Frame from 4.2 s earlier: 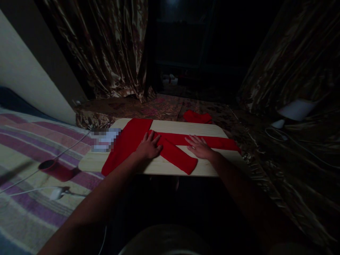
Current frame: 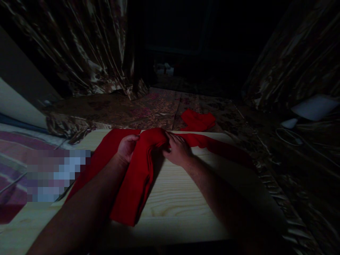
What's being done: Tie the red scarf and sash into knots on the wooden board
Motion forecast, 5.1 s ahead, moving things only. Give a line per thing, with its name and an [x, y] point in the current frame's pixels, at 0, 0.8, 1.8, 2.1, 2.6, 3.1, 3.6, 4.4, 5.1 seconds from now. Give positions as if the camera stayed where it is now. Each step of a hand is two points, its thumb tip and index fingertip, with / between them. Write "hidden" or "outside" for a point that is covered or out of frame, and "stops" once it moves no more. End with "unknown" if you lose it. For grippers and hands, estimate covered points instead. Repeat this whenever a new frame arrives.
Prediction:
narrow folded red scarf: [158, 137] [163, 139] [165, 138] [164, 139] [163, 137] [163, 137] [163, 138] stops
left hand: [139, 138]/[147, 133] [155, 148]/[163, 135] [175, 158]/[170, 137] [163, 150]/[165, 138] [154, 143]/[154, 135] [153, 143]/[153, 134] [154, 141]/[152, 133] [149, 146]/[151, 140] [149, 144]/[149, 139]
right hand: [164, 150]/[165, 132] [173, 146]/[168, 139] [169, 144]/[169, 147] [165, 146]/[162, 145] [158, 149]/[160, 142] [160, 152]/[162, 142] [180, 190]/[168, 174] [204, 201]/[183, 187] [165, 190]/[160, 169]

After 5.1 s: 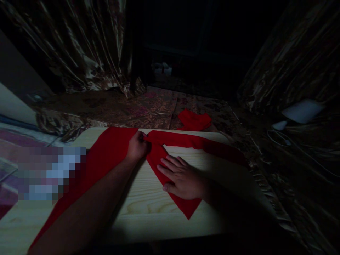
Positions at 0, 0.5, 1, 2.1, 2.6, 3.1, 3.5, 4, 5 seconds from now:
left hand: [146, 142]/[147, 138] [146, 143]/[147, 139] [146, 145]/[145, 141] [147, 143]/[145, 137] [145, 144]/[146, 135] [145, 144]/[146, 136] [144, 143]/[146, 136] [143, 143]/[145, 135] [163, 152]/[161, 139]
right hand: [162, 187]/[158, 167] [172, 152]/[169, 146] [177, 148]/[177, 143] [190, 141]/[184, 140] [192, 143]/[186, 142] [192, 143]/[189, 142] [195, 139]/[192, 135] [196, 139]/[192, 139] [194, 142]/[197, 133]

